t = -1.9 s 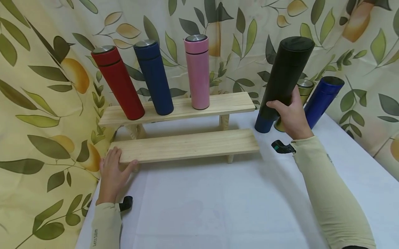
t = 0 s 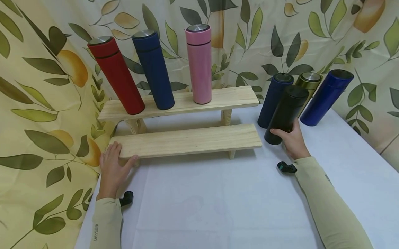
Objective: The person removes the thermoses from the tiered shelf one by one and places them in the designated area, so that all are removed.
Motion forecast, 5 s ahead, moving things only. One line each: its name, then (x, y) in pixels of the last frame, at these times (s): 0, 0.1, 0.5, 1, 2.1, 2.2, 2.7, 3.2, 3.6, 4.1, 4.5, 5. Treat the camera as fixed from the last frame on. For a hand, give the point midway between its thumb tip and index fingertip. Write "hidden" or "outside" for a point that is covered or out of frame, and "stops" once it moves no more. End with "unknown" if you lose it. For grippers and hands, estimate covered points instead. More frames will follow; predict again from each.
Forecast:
pink thermos: (200, 64) (200, 64) (200, 64) (200, 64) (200, 64) (200, 64) (201, 65) (211, 65) (231, 66) (256, 86) (282, 102) (304, 111)
right hand: (284, 119) (284, 119) (303, 115) (325, 85) (220, 48) (215, 48) (199, 52) (211, 48) (231, 50) (256, 73) (280, 89) (304, 97)

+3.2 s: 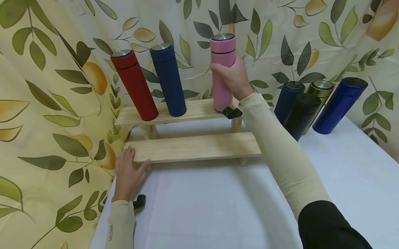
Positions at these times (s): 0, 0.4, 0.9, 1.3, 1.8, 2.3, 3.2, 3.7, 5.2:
pink thermos: (223, 73) (242, 74) (267, 94) (294, 109) (318, 118) (336, 123) (337, 122) (334, 118) (330, 122)
right hand: (223, 58) (242, 60) (267, 81) (291, 96) (316, 104) (336, 105) (342, 105) (339, 104) (334, 109)

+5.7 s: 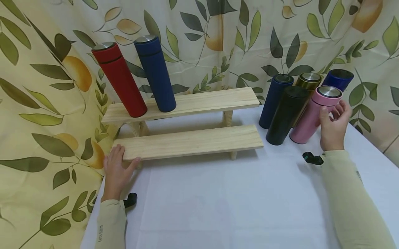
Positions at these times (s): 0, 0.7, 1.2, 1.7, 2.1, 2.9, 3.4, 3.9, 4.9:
navy blue thermos with silver top: (156, 74) (156, 74) (156, 74) (156, 74) (156, 74) (156, 74) (156, 74) (157, 74) (177, 78)
right hand: (338, 101) (323, 81) (275, 87) (248, 85) (226, 83) (190, 70) (171, 63) (157, 63) (177, 68)

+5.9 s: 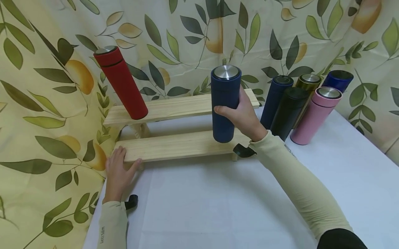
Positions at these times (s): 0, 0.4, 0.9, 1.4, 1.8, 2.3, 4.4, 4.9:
navy blue thermos with silver top: (224, 104) (249, 109) (283, 117) (317, 126) (346, 129) (362, 124) (346, 112) (342, 111)
right hand: (227, 94) (252, 99) (284, 105) (322, 113) (352, 115) (368, 110) (349, 112) (375, 107)

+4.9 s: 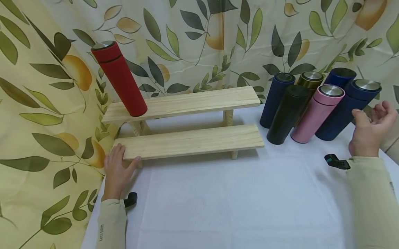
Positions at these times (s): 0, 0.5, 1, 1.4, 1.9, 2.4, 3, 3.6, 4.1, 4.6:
right hand: (378, 106) (366, 91) (295, 95) (248, 101) (210, 106) (182, 101) (153, 81) (137, 71) (129, 79) (133, 80)

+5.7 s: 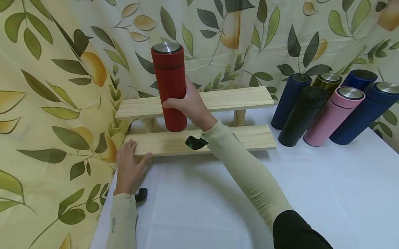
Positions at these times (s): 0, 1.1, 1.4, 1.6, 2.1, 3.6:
red thermos: (171, 87) (240, 118) (258, 123) (269, 125) (288, 124) (317, 133)
right hand: (173, 90) (240, 121) (257, 125) (268, 126) (284, 124) (317, 128)

